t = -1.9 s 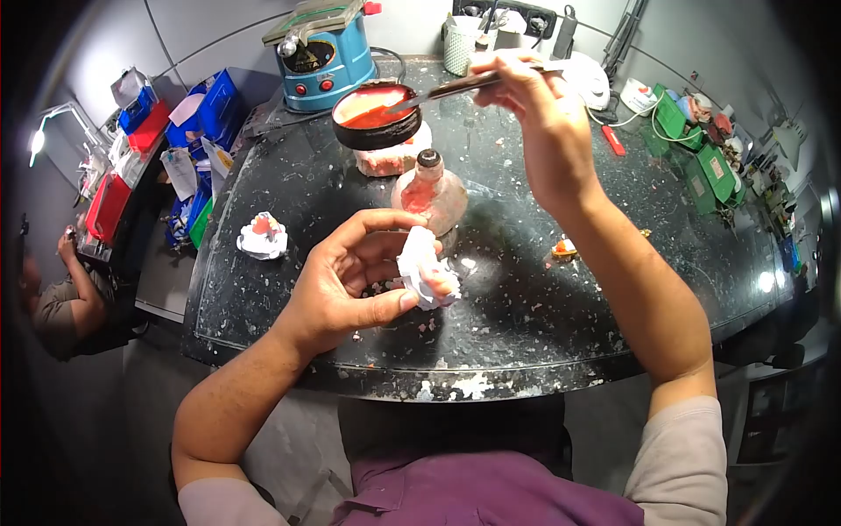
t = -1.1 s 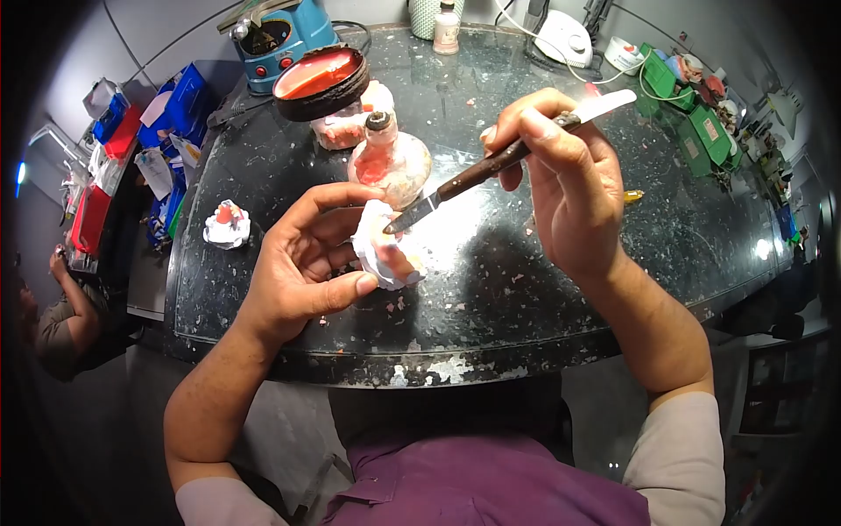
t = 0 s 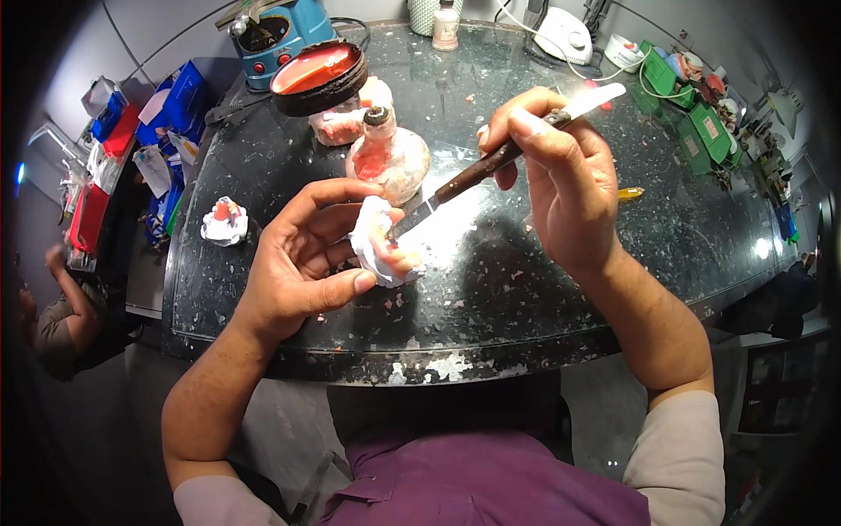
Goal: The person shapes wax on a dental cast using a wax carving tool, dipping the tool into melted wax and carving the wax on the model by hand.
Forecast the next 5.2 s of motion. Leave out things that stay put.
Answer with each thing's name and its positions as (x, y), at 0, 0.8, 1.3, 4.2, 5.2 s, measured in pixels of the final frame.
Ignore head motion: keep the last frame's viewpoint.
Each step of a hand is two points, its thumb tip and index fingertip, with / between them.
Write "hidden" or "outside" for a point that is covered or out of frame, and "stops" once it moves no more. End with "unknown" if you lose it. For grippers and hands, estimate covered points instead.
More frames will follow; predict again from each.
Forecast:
wax knife with dark wooden handle: (501, 156) (499, 157) (495, 40) (500, 157) (422, 2)
right hand: (531, 118)/(499, 133) (531, 121)/(499, 135) (556, 17)/(511, 17) (537, 121)/(503, 135) outside

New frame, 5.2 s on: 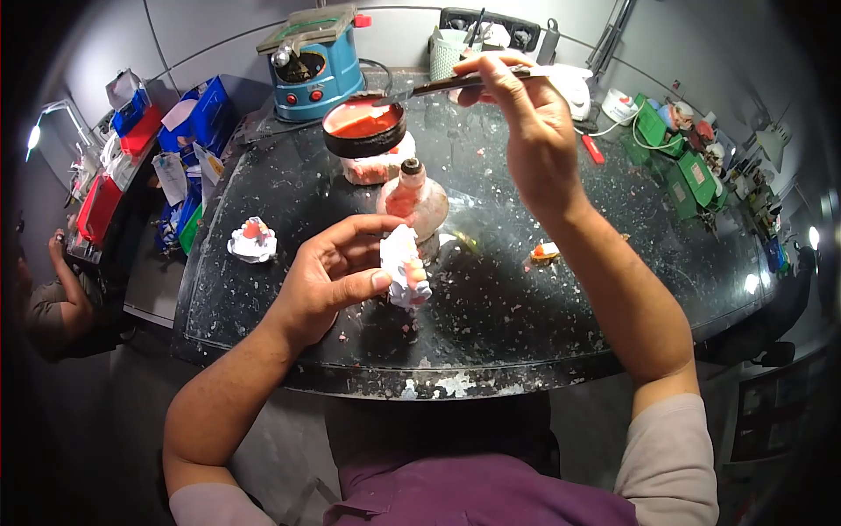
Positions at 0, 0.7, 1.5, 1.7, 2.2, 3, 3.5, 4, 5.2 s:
wax knife with dark wooden handle: (467, 80) (490, 150) (506, 202) (505, 205) (506, 210) (513, 216) (515, 219) (515, 218) (503, 200)
left hand: (387, 279)/(400, 220) (376, 261)/(396, 219) (384, 265)/(396, 216) (386, 266)/(398, 218) (388, 268)/(398, 219) (387, 268)/(397, 221) (386, 269)/(395, 225) (389, 271)/(397, 228) (376, 266)/(394, 224)
right hand: (495, 64)/(467, 69) (532, 135)/(499, 136) (547, 171)/(509, 183) (546, 177)/(510, 186) (546, 181)/(510, 192) (545, 188)/(514, 197) (545, 191)/(516, 199) (545, 191)/(516, 199) (539, 169)/(506, 183)

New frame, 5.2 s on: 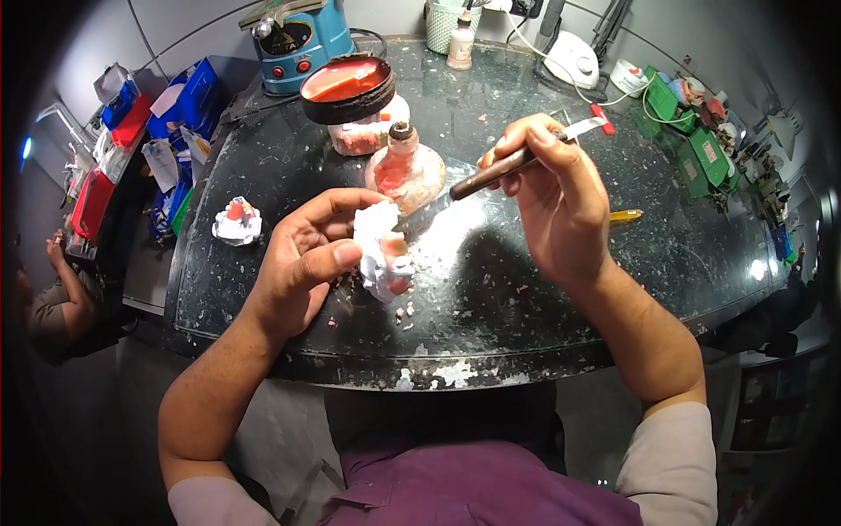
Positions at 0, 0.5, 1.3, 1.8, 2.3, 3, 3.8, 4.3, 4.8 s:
white dental cast with pink wax and teeth: (382, 249) (383, 249) (382, 249) (362, 245) (343, 241) (306, 224) (299, 269) (293, 252) (336, 238)
wax knife with dark wooden handle: (506, 166) (503, 171) (499, 173) (503, 185) (516, 156) (535, 136) (510, 25) (449, 52) (520, 107)
right hand: (547, 130)/(509, 146) (544, 132)/(505, 150) (539, 138)/(503, 153) (550, 142)/(510, 159) (552, 125)/(524, 130) (575, 107)/(543, 117) (515, 27)/(505, 19) (470, 43)/(461, 39) (530, 103)/(516, 90)

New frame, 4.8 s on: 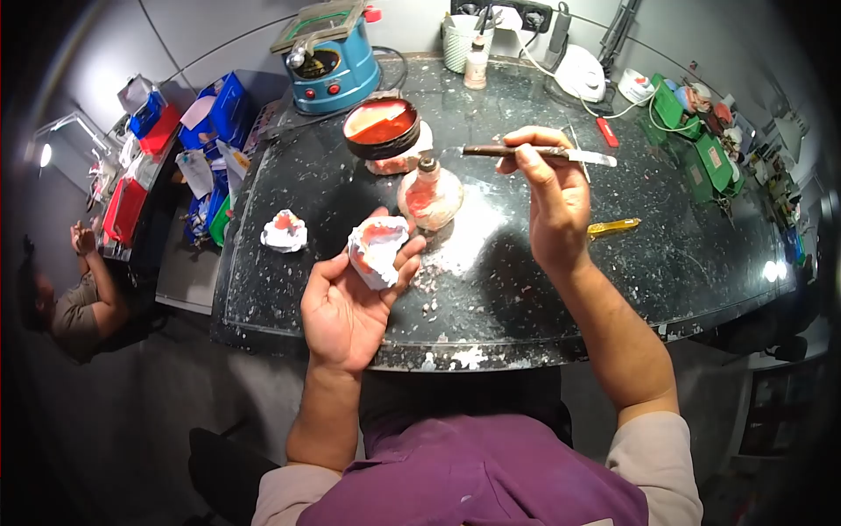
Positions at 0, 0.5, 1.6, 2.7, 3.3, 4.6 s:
white dental cast with pink wax and teeth: (377, 250) (384, 264) (389, 271) (392, 272) (400, 277) (424, 249)
wax knife with dark wooden handle: (519, 151) (515, 162) (481, 214) (477, 213) (485, 84) (521, 189)
left hand: (342, 254)/(382, 215) (379, 285)/(372, 230) (378, 276)/(373, 232) (379, 275)/(378, 233) (378, 275)/(405, 241) (410, 248)/(423, 215)
right hand: (527, 149)/(516, 136) (522, 161)/(510, 148) (485, 208)/(478, 202) (483, 207)/(474, 200) (483, 85)/(475, 77) (546, 178)/(526, 170)

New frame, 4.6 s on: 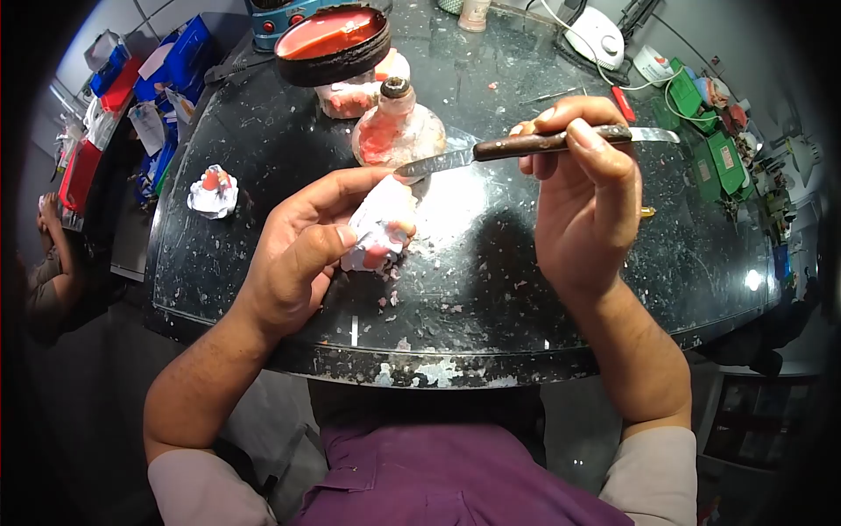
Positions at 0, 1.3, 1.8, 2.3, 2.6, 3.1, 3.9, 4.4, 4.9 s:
white dental cast with pink wax and teeth: (381, 225) (367, 212) (367, 213) (367, 212) (367, 213) (368, 213) (368, 216) (348, 223) (326, 258)
wax knife with dark wooden handle: (545, 143) (523, 175) (522, 180) (529, 181) (529, 178) (530, 175) (532, 173) outside (513, 43)
left hand: (354, 224)/(385, 173) (338, 215)/(376, 161) (337, 214)/(374, 162) (336, 212)/(377, 162) (336, 214)/(376, 162) (334, 214)/(378, 164) (334, 216)/(379, 163) (317, 231)/(363, 155) (287, 263)/(329, 200)
right hand: (588, 133)/(555, 115) (537, 161)/(521, 151) (538, 168)/(522, 157) (543, 167)/(526, 156) (549, 162)/(532, 151) (549, 160)/(532, 146) (552, 154)/(539, 142) outside (575, 42)/(533, 27)

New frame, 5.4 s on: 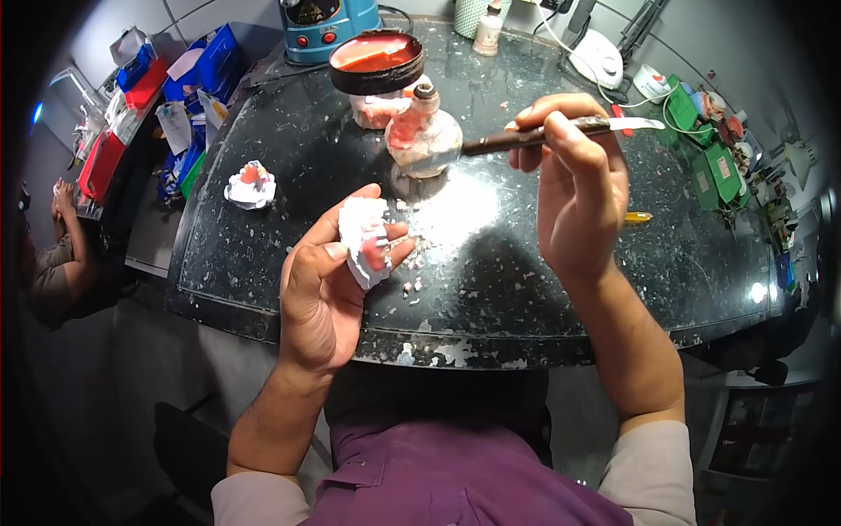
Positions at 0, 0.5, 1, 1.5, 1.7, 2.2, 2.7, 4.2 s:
white dental cast with pink wax and teeth: (367, 241) (373, 243) (374, 244) (376, 245) stops
wax knife with dark wooden handle: (536, 135) (508, 169) (509, 172) (501, 176) (503, 176) (506, 176) (528, 162) (516, 98)
left hand: (332, 236)/(372, 195) (347, 248)/(378, 194) (348, 250)/(379, 194) (349, 248)/(380, 195) (352, 248)/(382, 195) (359, 253)/(384, 195) (362, 257)/(384, 193) (359, 264)/(383, 196)
right hand: (562, 122)/(535, 114) (520, 154)/(509, 149) (521, 156)/(509, 152) (513, 162)/(498, 156) unknown

